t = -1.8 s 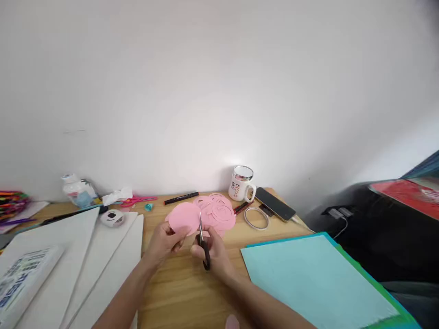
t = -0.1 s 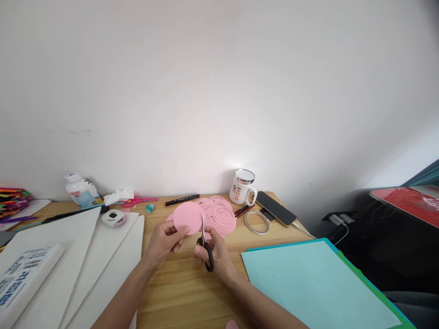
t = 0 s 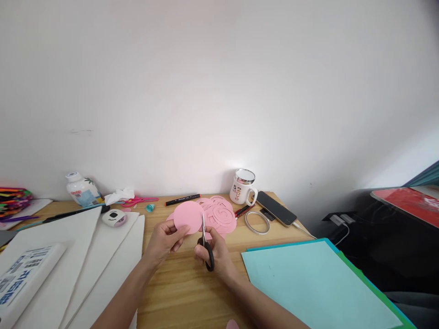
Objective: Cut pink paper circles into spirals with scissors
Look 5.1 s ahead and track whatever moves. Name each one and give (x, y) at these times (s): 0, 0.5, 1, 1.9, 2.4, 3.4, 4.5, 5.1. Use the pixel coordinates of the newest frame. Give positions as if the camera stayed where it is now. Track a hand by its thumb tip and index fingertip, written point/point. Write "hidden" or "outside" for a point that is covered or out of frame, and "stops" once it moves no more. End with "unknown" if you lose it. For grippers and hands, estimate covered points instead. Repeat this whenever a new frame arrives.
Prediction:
right hand: (193, 247)/(200, 235) (188, 254)/(196, 239) stops

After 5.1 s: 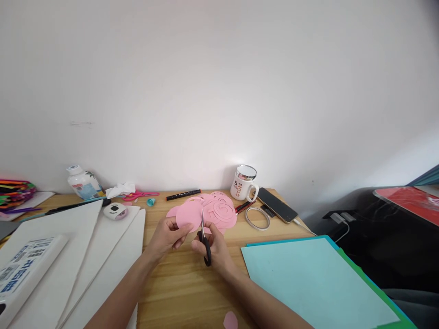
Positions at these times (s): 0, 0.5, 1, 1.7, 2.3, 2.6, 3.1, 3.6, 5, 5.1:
right hand: (189, 246)/(199, 228) (191, 243)/(199, 229) (188, 249)/(197, 231) (189, 245)/(198, 229) (188, 248)/(195, 233) (188, 247)/(198, 229) (190, 245)/(198, 230) (190, 243)/(197, 231) (187, 248)/(197, 238) (187, 249)/(196, 238)

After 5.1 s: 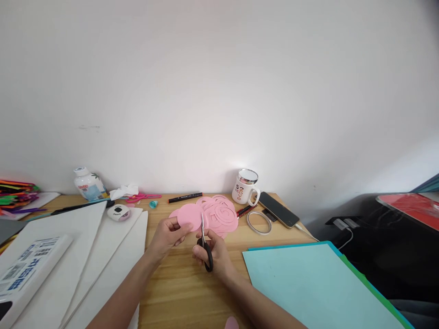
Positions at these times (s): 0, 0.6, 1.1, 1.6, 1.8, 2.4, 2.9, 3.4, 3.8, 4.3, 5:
black-handled scissors: (205, 244) (202, 247) (203, 246) (203, 245) (204, 245) (208, 241) (204, 251) (206, 252) (206, 253) (206, 254) (204, 257)
pink paper circle: (190, 218) (187, 220) (188, 220) (188, 219) (190, 216) (199, 216) (188, 223) (190, 228) (190, 229) (189, 227) (188, 233)
left hand: (193, 224)/(185, 234) (198, 229)/(192, 240) (198, 230)/(192, 240) (197, 228)/(190, 239) (195, 225)/(186, 237) (201, 226)/(190, 239) (197, 231)/(192, 243) (197, 239)/(193, 248) (197, 239)/(194, 247) (194, 236)/(193, 245) (197, 240)/(188, 254)
right hand: (190, 250)/(198, 240) (188, 255)/(196, 241) (189, 255)/(199, 239) (189, 251)/(197, 241) (189, 250)/(196, 242) (194, 243)/(201, 236) (188, 261)/(196, 244) (194, 262)/(200, 246) (194, 261)/(200, 247) (194, 257)/(201, 247) (189, 270)/(197, 246)

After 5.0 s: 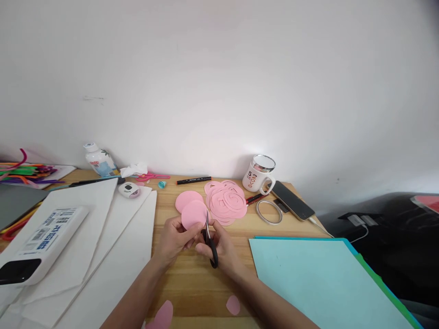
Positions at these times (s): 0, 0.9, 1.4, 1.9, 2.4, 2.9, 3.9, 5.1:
left hand: (203, 224)/(193, 236) (200, 219)/(195, 229) (202, 225)/(195, 231) (200, 222)/(193, 231) (197, 217)/(191, 226) (200, 222)/(192, 230) (197, 218)/(191, 227) (201, 224)/(196, 234)

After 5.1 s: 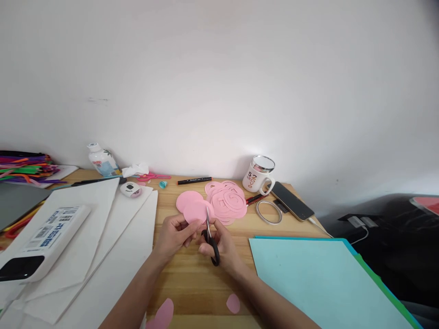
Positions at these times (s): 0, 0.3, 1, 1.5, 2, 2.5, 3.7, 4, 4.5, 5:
left hand: (202, 223)/(196, 233) (200, 219)/(194, 230) (200, 219)/(196, 235) (201, 223)/(194, 237) (198, 220)/(191, 236) (198, 218)/(192, 233) (198, 219)/(190, 236) (194, 215)/(190, 230) (202, 223)/(192, 240) (197, 219)/(189, 238)

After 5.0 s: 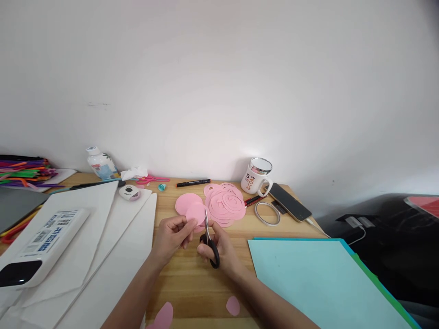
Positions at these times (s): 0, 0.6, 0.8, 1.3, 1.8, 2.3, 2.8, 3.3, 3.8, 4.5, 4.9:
left hand: (196, 221)/(188, 240) (200, 223)/(196, 237) (198, 221)/(193, 239) (197, 221)/(193, 238) (200, 223)/(199, 237) (196, 220)/(192, 237) (198, 220)/(192, 239) (201, 225)/(193, 247) (201, 225)/(195, 249) (194, 220)/(191, 237) (199, 224)/(195, 244)

